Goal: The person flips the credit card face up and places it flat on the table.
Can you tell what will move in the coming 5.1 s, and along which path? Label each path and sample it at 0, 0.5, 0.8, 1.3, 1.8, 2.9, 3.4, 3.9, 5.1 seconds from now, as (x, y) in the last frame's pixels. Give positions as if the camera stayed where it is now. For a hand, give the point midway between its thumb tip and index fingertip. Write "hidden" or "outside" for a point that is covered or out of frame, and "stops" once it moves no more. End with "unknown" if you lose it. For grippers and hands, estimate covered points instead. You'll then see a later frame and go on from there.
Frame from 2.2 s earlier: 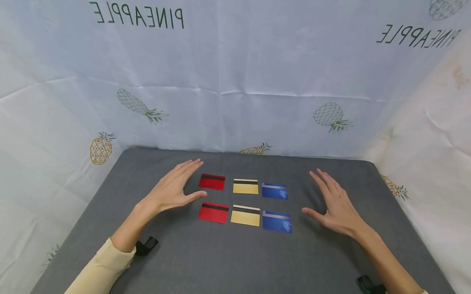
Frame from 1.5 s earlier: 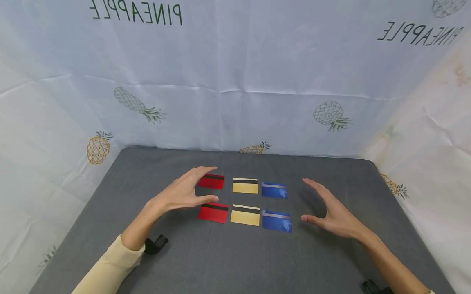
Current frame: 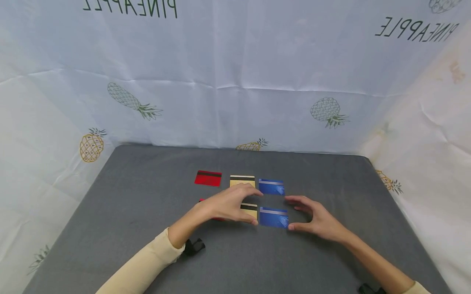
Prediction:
blue credit card: (274, 217) (274, 217) (274, 217) (274, 217) (274, 218) (277, 216) (278, 212) (279, 210) (278, 209)
left hand: (260, 210) (265, 216) (265, 217) (264, 219) (263, 219) (266, 218) (269, 214) (270, 212) (273, 210)

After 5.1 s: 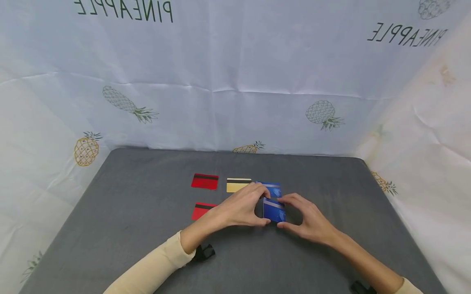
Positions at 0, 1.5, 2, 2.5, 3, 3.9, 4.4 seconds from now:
right hand: (279, 216) (278, 215) (277, 215) (282, 210) (286, 205) (281, 205) (280, 204)

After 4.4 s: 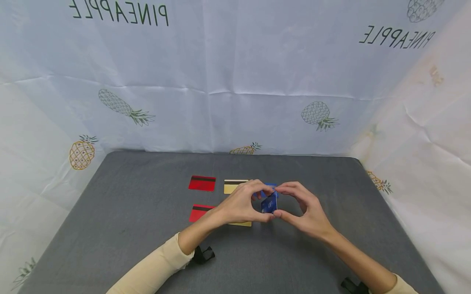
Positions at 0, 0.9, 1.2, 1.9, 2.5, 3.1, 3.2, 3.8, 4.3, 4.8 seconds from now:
left hand: (274, 208) (274, 207) (274, 207) (272, 207) (270, 207) (265, 206) (264, 206) stops
right hand: (277, 204) (279, 204) (278, 204) (280, 203) (283, 203) (286, 202) stops

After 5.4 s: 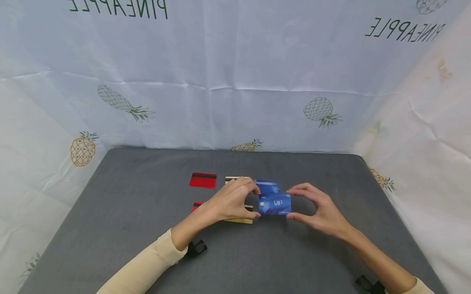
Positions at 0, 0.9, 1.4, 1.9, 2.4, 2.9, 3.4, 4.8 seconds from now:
blue credit card: (275, 204) (273, 212) (272, 214) (272, 214) (272, 213) (272, 213) (271, 214) (264, 212)
left hand: (259, 208) (259, 216) (259, 218) (259, 217) (259, 217) (259, 216) (258, 214) (224, 208)
right hand: (289, 208) (285, 217) (283, 218) (283, 219) (282, 218) (282, 218) (282, 218) (253, 214)

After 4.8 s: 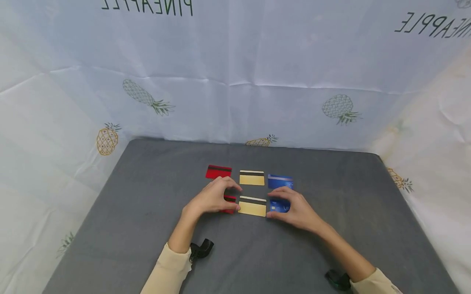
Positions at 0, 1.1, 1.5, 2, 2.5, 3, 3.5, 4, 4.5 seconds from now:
gold credit card: (252, 207) (253, 206) (252, 206) (252, 203) (249, 200) stops
right hand: (267, 208) (263, 213) (263, 210) (263, 207) (262, 204) (259, 202) (258, 204) (256, 203) (254, 203)

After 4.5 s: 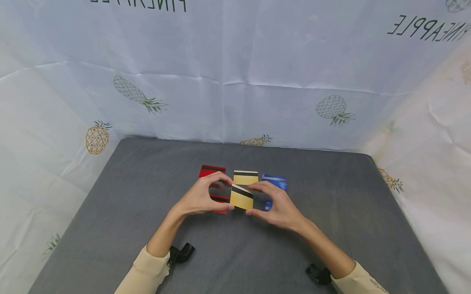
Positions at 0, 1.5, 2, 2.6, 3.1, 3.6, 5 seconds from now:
right hand: (248, 203) (243, 205) (244, 202) (248, 193) (247, 192) (242, 193) (238, 196)

